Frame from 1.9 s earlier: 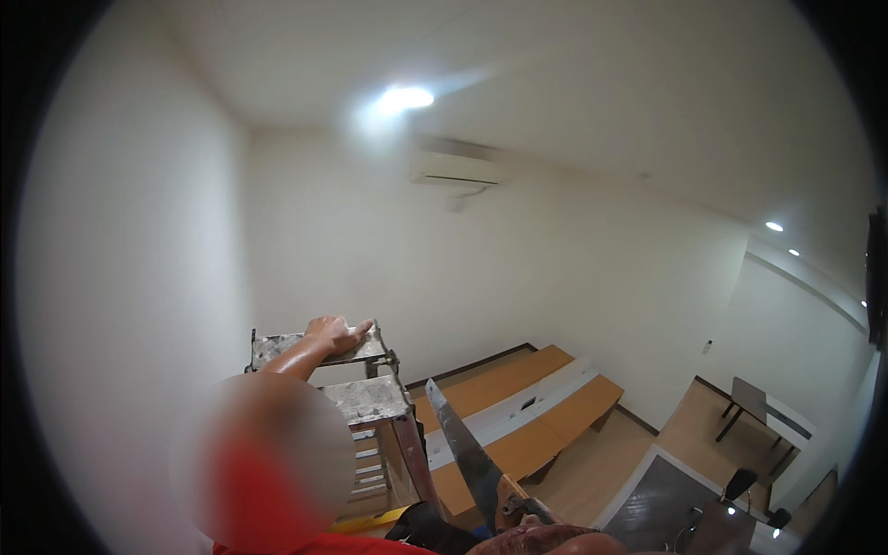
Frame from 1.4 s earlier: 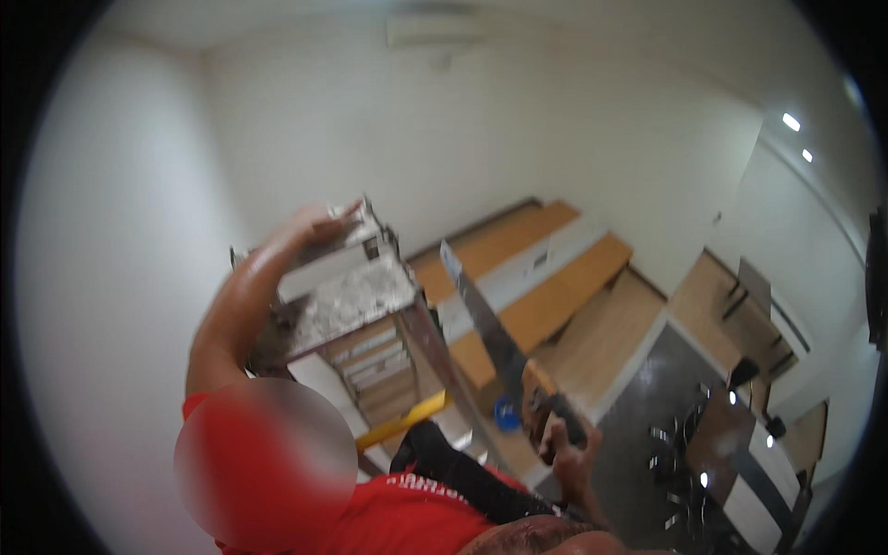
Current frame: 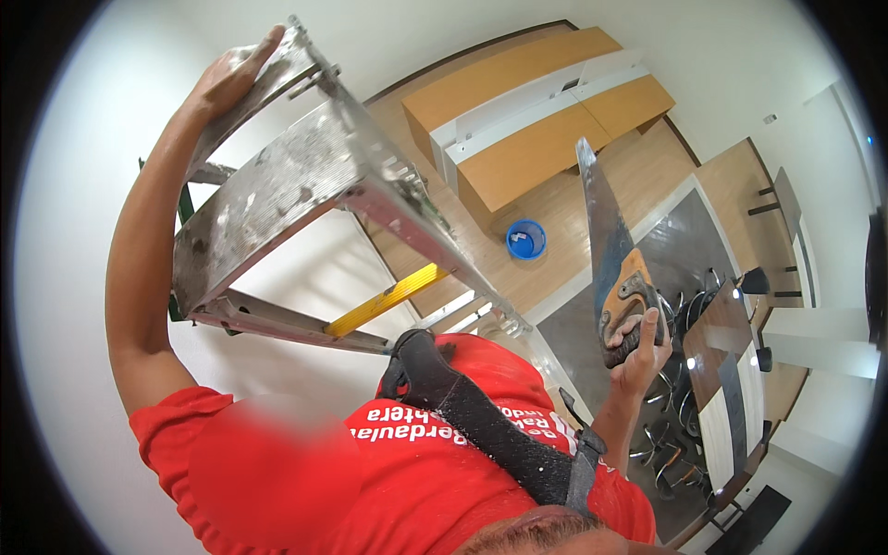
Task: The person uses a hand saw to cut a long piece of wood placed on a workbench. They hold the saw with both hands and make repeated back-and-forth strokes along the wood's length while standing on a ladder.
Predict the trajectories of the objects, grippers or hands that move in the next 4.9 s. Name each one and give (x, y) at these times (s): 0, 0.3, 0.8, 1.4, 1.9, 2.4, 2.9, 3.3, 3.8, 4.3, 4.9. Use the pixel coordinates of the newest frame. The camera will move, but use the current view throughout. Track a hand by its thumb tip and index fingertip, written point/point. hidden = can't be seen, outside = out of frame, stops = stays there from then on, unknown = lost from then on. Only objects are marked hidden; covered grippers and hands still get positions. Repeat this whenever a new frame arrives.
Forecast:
hand saw with wooden handle: (613, 253) (606, 253) (553, 189) (526, 77) outside hidden hidden hidden hidden hidden hidden
left hand: (276, 34)/(262, 57) (259, 33)/(242, 79) (261, 70)/(238, 68) (278, 33)/(264, 64) unknown
right hand: (652, 308)/(638, 308) (641, 264)/(622, 271) (590, 210)/(583, 210) (598, 164)/(591, 145) (621, 131)/(627, 60) (556, 29)/outside (703, 110)/(619, 22) (788, 143)/(701, 19) (780, 94)/(692, 11) unknown

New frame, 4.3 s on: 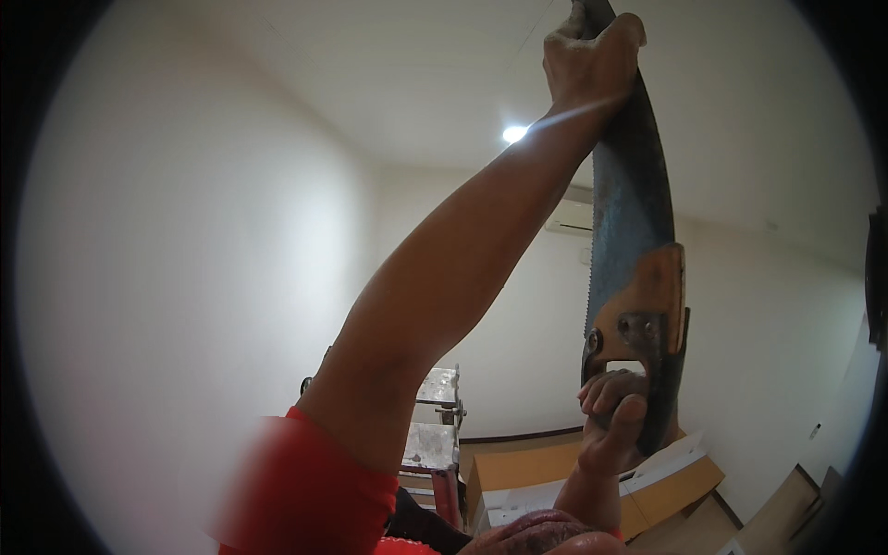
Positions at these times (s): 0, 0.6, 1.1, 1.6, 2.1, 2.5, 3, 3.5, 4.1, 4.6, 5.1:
hand saw with wooden handle: (633, 211) (623, 206) (628, 200) (635, 194) (633, 220) (629, 202) (625, 180) (623, 213) (621, 211) (618, 215) (612, 210)
left hand: (634, 32)/(599, 37) (623, 34)/(577, 21) (623, 32)/(574, 23) (626, 33)/(585, 28) (629, 36)/(583, 29) (620, 30)/(580, 25) (620, 25)/(573, 18) (632, 46)/(592, 29) (622, 41)/(587, 29) (614, 44)/(583, 31) (607, 41)/(590, 34)
right hand: (627, 406)/(608, 399) (635, 386)/(623, 374) (638, 386)/(624, 372) (653, 389)/(639, 379) (645, 396)/(639, 372) (642, 392)/(635, 369) (640, 362)/(629, 364) (630, 384)/(617, 389) (626, 374)/(611, 383) (629, 380)/(618, 386) (621, 376)/(610, 379)

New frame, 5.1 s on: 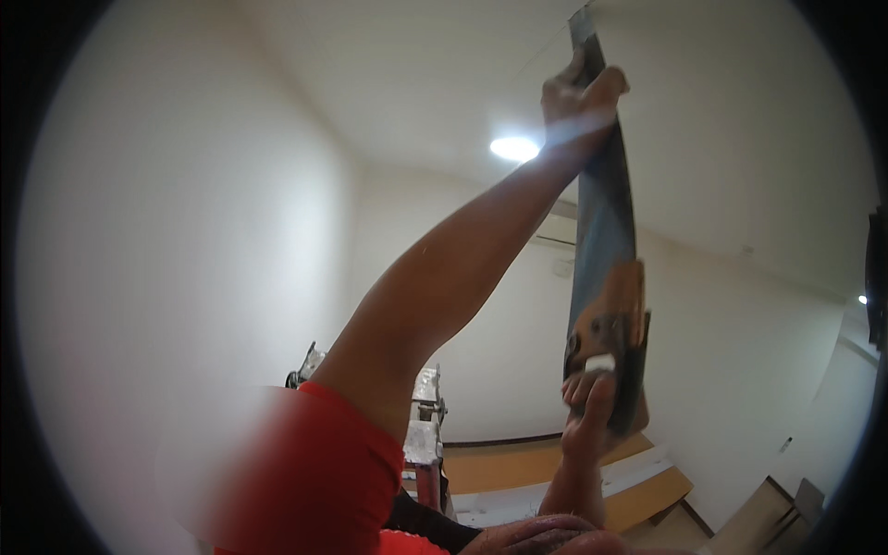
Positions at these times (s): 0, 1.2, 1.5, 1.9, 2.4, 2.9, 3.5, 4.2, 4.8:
hand saw with wooden handle: (605, 230) (593, 221) (594, 215) (580, 245) (592, 196) (595, 236) (596, 226) (594, 203) (596, 185)
left hand: (617, 78)/(601, 68) (609, 78)/(598, 72) (618, 70)/(593, 60) (621, 87)/(608, 81) (608, 56)/(569, 40) (623, 90)/(600, 70) (617, 77)/(596, 69) (612, 68)/(597, 64) (614, 54)/(597, 53)
right hand: (604, 377)/(594, 381) (590, 361)/(577, 370) (591, 355)/(575, 367) (566, 383)/(555, 383) (580, 337)/(568, 346) (580, 378)/(591, 350) (591, 361)/(577, 367) (596, 335)/(582, 347) (596, 321)/(581, 345)

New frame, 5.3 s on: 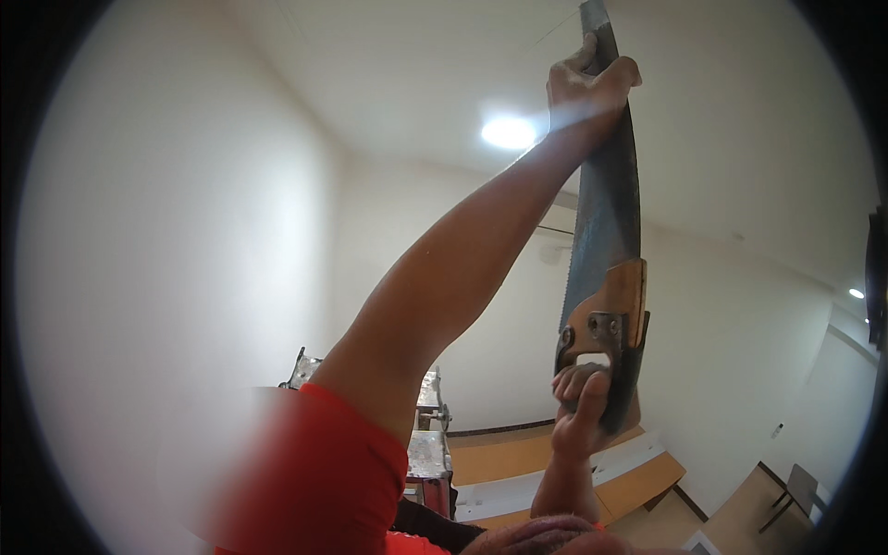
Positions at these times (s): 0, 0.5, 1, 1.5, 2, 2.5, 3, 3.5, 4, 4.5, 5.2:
hand saw with wooden handle: (608, 226) (606, 169) (610, 179) (603, 202) (595, 293) (526, 409) (519, 442) (530, 454) (540, 489) (540, 489) (517, 551)
left hand: (631, 59)/(609, 46) (625, 35)/(592, 24) (622, 49)/(605, 43) (622, 53)/(591, 31) (635, 135)/(592, 94) (462, 371)/(438, 347) (400, 372)/(379, 367) (392, 366)/(359, 375) (385, 369)/(347, 378) (409, 364)/(366, 378) (419, 365)/(383, 376)
right hand: (600, 361)/(589, 373) (613, 307)/(590, 324) (601, 319)/(594, 320) (594, 330)/(583, 345) (570, 429)/(560, 426) (570, 500)/(563, 485) outside/(551, 528) outside/(551, 546) outside outside outside

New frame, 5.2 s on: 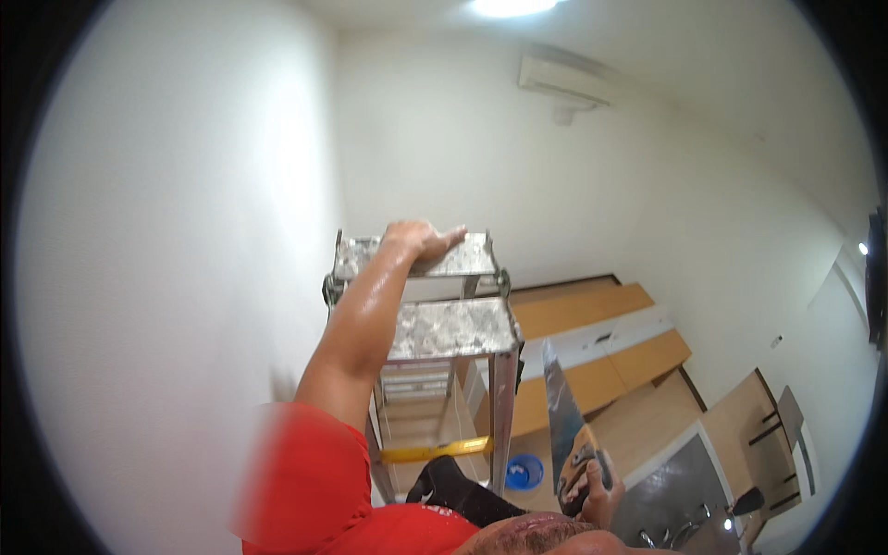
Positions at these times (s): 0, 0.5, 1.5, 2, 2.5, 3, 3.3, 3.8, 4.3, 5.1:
hand saw with wooden handle: (566, 420) (562, 430) (563, 406) (548, 391) (557, 357) (650, 236) (692, 181) (710, 168) (715, 163) (726, 162)
left hand: (466, 232)/(425, 246) (455, 231)/(407, 241) (450, 236)/(406, 248) (445, 233)/(400, 244) (436, 232)/(402, 230) (393, 262)/(368, 222) (358, 236)/(322, 208) (343, 242)/(313, 222) (341, 238)/(332, 255) (342, 238)/(335, 254)
right hand: (592, 463)/(596, 452) (586, 468)/(583, 466) (587, 446)/(581, 441) (583, 429)/(574, 421) (581, 408)/(572, 405) (667, 373)/(661, 333) (700, 345)/(694, 291) (721, 348)/(706, 285) (714, 347)/(717, 283) (743, 340)/(729, 293)

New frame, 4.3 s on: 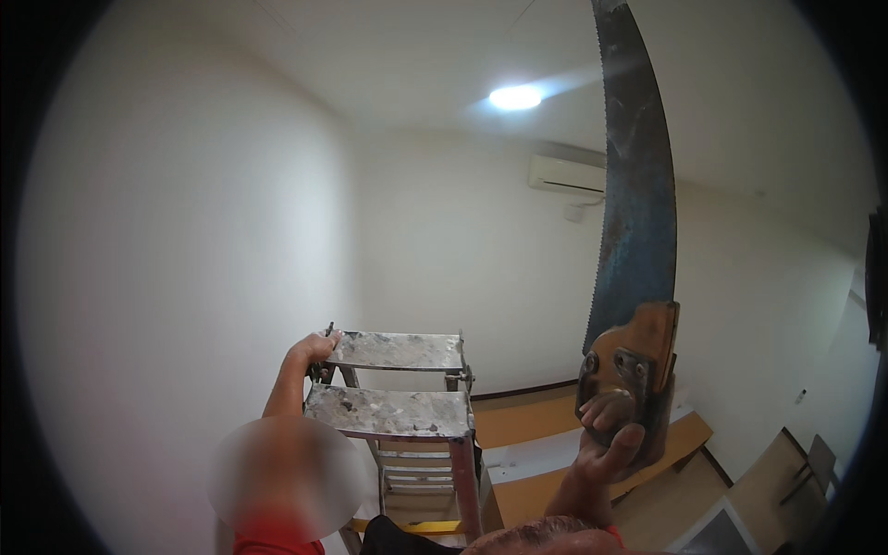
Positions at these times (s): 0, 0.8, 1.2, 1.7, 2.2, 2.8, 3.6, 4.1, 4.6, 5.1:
hand saw with wooden handle: (638, 243) (647, 238) (664, 237) (670, 236) (669, 240) (683, 218) (644, 148) (637, 179) (638, 212) (656, 219)
right hand: (640, 427)/(661, 362) (679, 416)/(668, 371) (700, 418)/(684, 376) (711, 414)/(692, 378) (716, 436)/(697, 382) (742, 407)/(712, 369) (713, 286)/(688, 279) (685, 318)/(659, 316) (666, 342)/(663, 301) (701, 361)/(695, 315)

